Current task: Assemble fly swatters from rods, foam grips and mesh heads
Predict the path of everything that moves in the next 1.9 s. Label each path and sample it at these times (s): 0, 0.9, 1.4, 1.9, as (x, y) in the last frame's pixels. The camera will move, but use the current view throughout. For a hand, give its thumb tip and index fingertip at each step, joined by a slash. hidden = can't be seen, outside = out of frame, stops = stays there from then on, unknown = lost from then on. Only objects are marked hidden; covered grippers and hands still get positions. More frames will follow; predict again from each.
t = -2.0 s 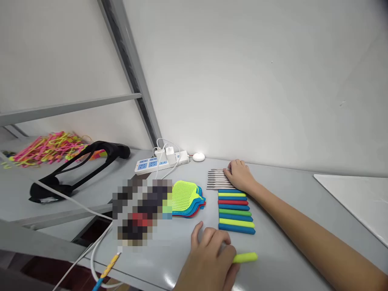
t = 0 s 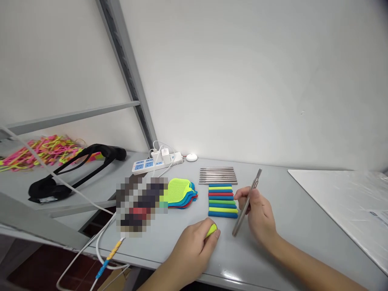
lime green foam grip: (210, 231) (208, 232) (209, 233) (253, 198)
telescopic metal rod: (247, 202) (247, 211) (229, 219) (265, 174)
left hand: (217, 229)/(213, 243) (217, 231)/(213, 243) (216, 231)/(217, 241) (208, 225)/(207, 210)
right hand: (251, 189)/(236, 199) (243, 211)/(234, 214) (218, 224)/(214, 233) (256, 178)/(258, 190)

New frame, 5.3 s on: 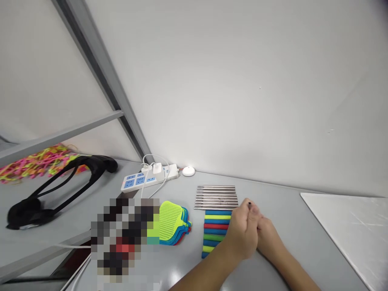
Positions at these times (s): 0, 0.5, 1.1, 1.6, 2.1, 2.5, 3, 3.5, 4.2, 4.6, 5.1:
lime green foam grip: hidden (232, 223) (240, 223) (246, 223) (260, 208) (247, 209) (258, 208) (259, 205) (261, 207) (256, 207) (241, 216)
telescopic metal rod: (250, 207) (209, 205) (215, 201) (217, 212) (238, 192) (221, 198) (230, 194) (233, 195) (234, 196) (228, 197) (217, 199)
lime green mesh swatter head: (168, 220) (168, 220) (169, 219) (174, 229) (195, 176) (189, 175) (194, 180) (193, 183) (197, 184) (192, 184) (185, 177)
left hand: (254, 204)/(256, 220) (200, 194)/(211, 203) (172, 243)/(173, 226) (167, 253)/(177, 242) (185, 184)/(191, 180) (183, 182)/(189, 180) (188, 188)/(197, 187) (192, 193)/(204, 195) (199, 197)/(203, 194) (195, 198)/(201, 199) (180, 183)/(167, 171)

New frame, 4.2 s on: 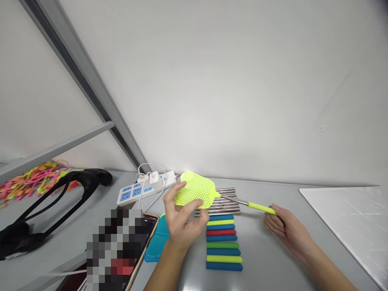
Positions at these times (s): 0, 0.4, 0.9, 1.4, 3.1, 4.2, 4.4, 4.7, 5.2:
lime green foam grip: (263, 209) (258, 209) (243, 220) (247, 220) hidden hidden hidden hidden outside
telescopic metal rod: (234, 200) (229, 201) (217, 204) (225, 208) outside (199, 258) (206, 257) (222, 251) (235, 245)
lime green mesh swatter head: (196, 191) (191, 191) (183, 185) (193, 187) (189, 265) (55, 250) (46, 253) (66, 241) (81, 245)
left hand: (199, 205)/(202, 202) (194, 207)/(200, 207) (178, 192)/(164, 181) (200, 192)/(204, 185) outside/(231, 290) (101, 238)/(103, 244) (97, 239)/(100, 243) (106, 230)/(108, 236) (142, 237)/(152, 236)
right hand: (273, 203)/(283, 227) (267, 213)/(261, 219) (250, 231)/(242, 224) (255, 227)/(250, 234) outside (295, 271)/(313, 284) (315, 267)/(327, 275) (340, 265)/(346, 266) (302, 251)/(307, 248)

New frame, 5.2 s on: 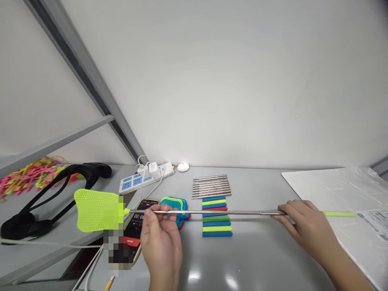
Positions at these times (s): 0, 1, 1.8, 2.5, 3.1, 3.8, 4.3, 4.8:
lime green foam grip: (336, 213) (367, 238) (319, 214) hidden hidden (277, 220) (272, 219) (286, 218)
telescopic metal rod: (224, 213) (240, 221) (218, 207) (186, 206) (178, 205) (169, 210) (178, 210) (208, 214)
lime green mesh swatter head: (99, 210) (121, 204) (88, 201) (74, 193) hidden hidden (73, 193) (96, 209)
left hand: (147, 208)/(156, 209) (203, 213)/(213, 213) (165, 200)/(172, 201) (120, 203)/(134, 199) (146, 195)/(159, 203) (207, 209)/(216, 212) (198, 205)/(209, 197) (99, 209)/(128, 193)
right hand: (276, 215)/(281, 213) (227, 211)/(234, 227) (239, 211)/(251, 217) (284, 207)/(295, 215) (274, 213)/(286, 220) (267, 219)/(274, 224) (264, 219)/(273, 226) (273, 221)/(287, 224)

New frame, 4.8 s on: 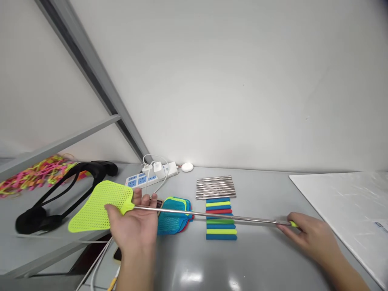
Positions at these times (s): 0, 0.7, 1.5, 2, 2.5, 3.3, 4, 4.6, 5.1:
lime green foam grip: (294, 224) (271, 226) (241, 228) (261, 244) (283, 231) hidden hidden (272, 214) (272, 214)
telescopic metal rod: (212, 216) (227, 220) (232, 217) (250, 213) (269, 206) hidden hidden (261, 201) (261, 201)
lime green mesh swatter head: (102, 207) (188, 207) (206, 185) (232, 178) (255, 181) (248, 184) stops
telescopic metal rod: hidden hidden hidden hidden (214, 176) (214, 176) (205, 175) (263, 218) outside
blue foam grip: (221, 237) (221, 237) (221, 237) (221, 237) (221, 237) (221, 237) (221, 237) (222, 247) (225, 269)
left hand: (104, 207)/(133, 192) (195, 205)/(210, 200) (218, 190)/(231, 191) (246, 206)/(248, 201) (218, 240)/(226, 236) (216, 241)/(221, 232) (229, 249)/(223, 242) (221, 245)/(219, 240) (222, 262)/(221, 252)
right hand: (280, 226)/(295, 230) (229, 224)/(246, 235) (240, 227)/(237, 230) (263, 231)/(254, 242) (280, 231)/(278, 220) (242, 202)/(238, 201) (207, 174)/(208, 176) (264, 215)/(268, 213) outside

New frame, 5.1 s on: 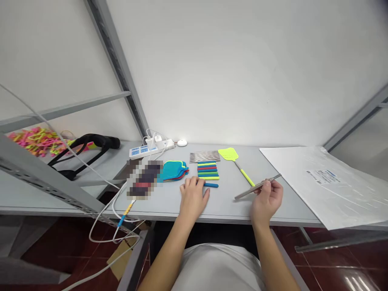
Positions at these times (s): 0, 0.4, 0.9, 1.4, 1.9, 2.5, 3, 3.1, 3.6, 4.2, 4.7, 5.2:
telescopic metal rod: (258, 187) (250, 180) (243, 181) (232, 183) (241, 180) (244, 183) (242, 184) (236, 184) (228, 182) (215, 167) (220, 168) (215, 171)
blue foam grip: (209, 185) (207, 183) (208, 186) (204, 184) (213, 189) (213, 189) (214, 190) (214, 191) (210, 190) (215, 191) (216, 189) hidden
left hand: (207, 188)/(206, 183) (204, 189)/(201, 178) (202, 190)/(203, 186) (201, 187)/(200, 180) (211, 190)/(216, 186) (213, 191)/(218, 188) (213, 192)/(218, 189) (213, 193)/(218, 189) (214, 191)/(218, 189) (218, 194)/(219, 185) (216, 194)/(220, 191) (214, 194)/(220, 192)
right hand: (266, 182)/(266, 182) (259, 178)/(259, 181) (252, 177)/(252, 180) (241, 178)/(241, 182) (253, 179)/(251, 180) (258, 179)/(254, 180) (254, 180)/(251, 180) (246, 180)/(244, 180) (232, 180)/(229, 180) (212, 158)/(211, 171) (219, 164)/(218, 177) (212, 168)/(211, 179)

